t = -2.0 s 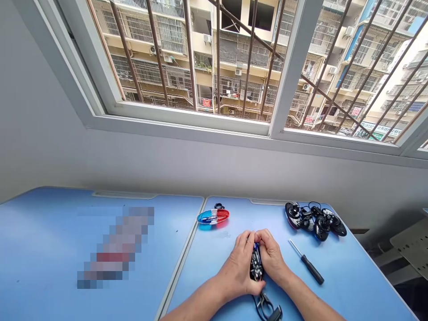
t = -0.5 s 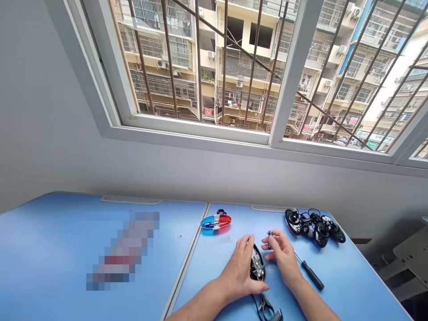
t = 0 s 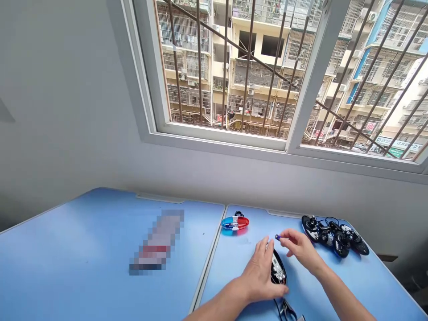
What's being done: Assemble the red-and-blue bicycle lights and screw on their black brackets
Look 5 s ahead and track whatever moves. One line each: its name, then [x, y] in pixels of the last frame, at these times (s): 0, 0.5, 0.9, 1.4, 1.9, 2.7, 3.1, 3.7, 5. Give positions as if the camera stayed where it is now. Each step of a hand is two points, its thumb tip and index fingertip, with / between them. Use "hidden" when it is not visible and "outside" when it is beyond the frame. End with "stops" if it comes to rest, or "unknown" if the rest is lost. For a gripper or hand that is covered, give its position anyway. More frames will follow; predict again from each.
black oval bicycle light base with wired switch: [278, 268] [279, 273] [279, 275] [279, 274] [276, 269] [272, 262] [277, 253] [275, 256] [274, 257]
small blue and silver battery: [278, 238] [233, 221] [233, 223] [234, 223] [236, 218] stops
left hand: [285, 298]/[273, 240] [291, 297]/[281, 243] [293, 295]/[282, 245] [291, 295]/[284, 249] unknown
right hand: [278, 237]/[278, 240] [236, 220]/[235, 223] [235, 221]/[235, 223] [236, 221]/[235, 223] [251, 213]/[247, 210] [277, 286]/[272, 253] [281, 253]/[281, 254] [283, 248]/[284, 262] outside/[285, 308]

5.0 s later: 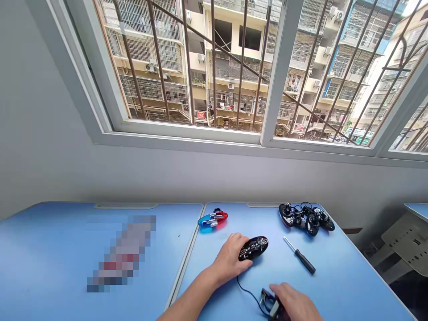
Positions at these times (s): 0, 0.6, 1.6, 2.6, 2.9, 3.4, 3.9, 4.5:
black oval bicycle light base with wired switch: [253, 248] [243, 198] [229, 202] [234, 208] [233, 207] [228, 207] stops
left hand: [246, 262]/[251, 248] [234, 206]/[242, 198] [224, 208]/[230, 201] [221, 215]/[235, 202] [224, 216]/[234, 202] [241, 228]/[248, 205] [239, 217]/[244, 212] [235, 214]/[241, 211]
right hand: outside/[264, 293] [268, 229]/[262, 217] [267, 211]/[267, 202] [244, 205]/[246, 201] [244, 206]/[245, 200] [249, 208]/[244, 200] [249, 212]/[244, 205] [244, 214]/[240, 202]

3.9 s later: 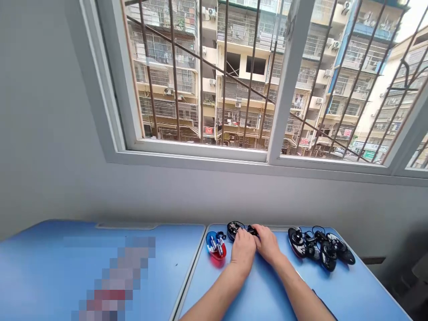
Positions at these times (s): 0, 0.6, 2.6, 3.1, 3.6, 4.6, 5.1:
black oval bicycle light with wired switch: [297, 242] [297, 242] [261, 280] [260, 310] [261, 315] stops
right hand: [257, 236]/[251, 227] [252, 238]/[247, 223] [260, 276]/[261, 273] [264, 281]/[261, 266] [286, 260]/[282, 252] [304, 279]/[296, 267] [327, 311]/[321, 301]

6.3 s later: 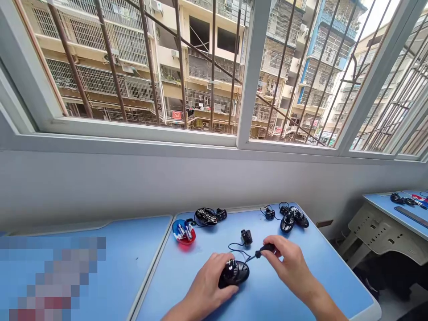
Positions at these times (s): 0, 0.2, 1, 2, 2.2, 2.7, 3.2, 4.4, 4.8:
black-handled screwdriver: [262, 251] [249, 252] [256, 243] [249, 247] [248, 244] [254, 244] [253, 246] [237, 252] [237, 251]
left hand: [229, 289]/[236, 265] [227, 298]/[239, 264] [228, 297]/[238, 272] [228, 289]/[237, 266] [229, 289]/[237, 266] [224, 289]/[236, 262] [232, 286]/[237, 262] [236, 268]/[241, 273] [235, 271]/[240, 271]
right hand: [265, 250]/[262, 248] [251, 248]/[247, 246] [264, 236]/[263, 229] [258, 251]/[255, 241] [253, 250]/[252, 237] [259, 244]/[260, 230] [260, 256]/[261, 242] [241, 255]/[239, 246] [241, 251]/[237, 244]

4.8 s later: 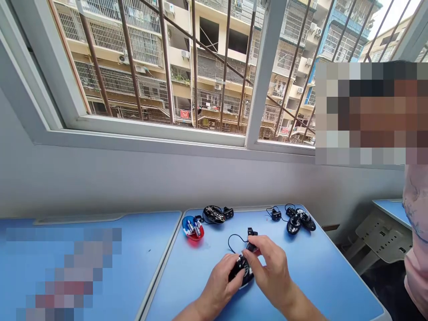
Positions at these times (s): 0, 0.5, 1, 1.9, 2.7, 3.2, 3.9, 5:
black oval bicycle light with wired switch: [241, 271] [244, 273] [243, 273] [243, 275] [244, 278] stops
black-handled screwdriver: [249, 249] [251, 253] [251, 252] [245, 252] [246, 259] [248, 254] stops
left hand: [242, 268]/[246, 268] [242, 272]/[246, 269] [246, 279]/[246, 275] [243, 288]/[246, 274] [242, 293]/[246, 279] [241, 295]/[245, 280] [239, 297]/[246, 280] [238, 297]/[246, 279]
right hand: [250, 250]/[246, 242] [250, 257]/[246, 251] [251, 251]/[247, 242] [247, 243]/[242, 233] [247, 259]/[243, 252] [249, 247]/[244, 239] [245, 251]/[242, 244] [245, 256]/[238, 242]

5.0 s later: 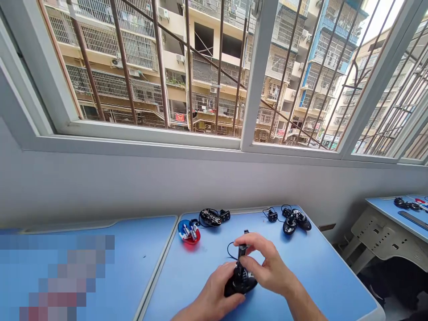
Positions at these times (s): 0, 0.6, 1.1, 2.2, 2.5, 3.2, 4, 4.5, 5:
left hand: [235, 300]/[243, 281] [235, 300]/[246, 278] [236, 302]/[243, 285] [237, 300]/[244, 281] [238, 296]/[242, 282] [239, 298]/[246, 275] [243, 282]/[247, 279] stops
right hand: [240, 258]/[233, 243] [240, 262]/[232, 253] [241, 262]/[235, 253] [241, 255]/[237, 243] [240, 252]/[237, 241] [238, 260]/[234, 251] [244, 259]/[233, 245] stops

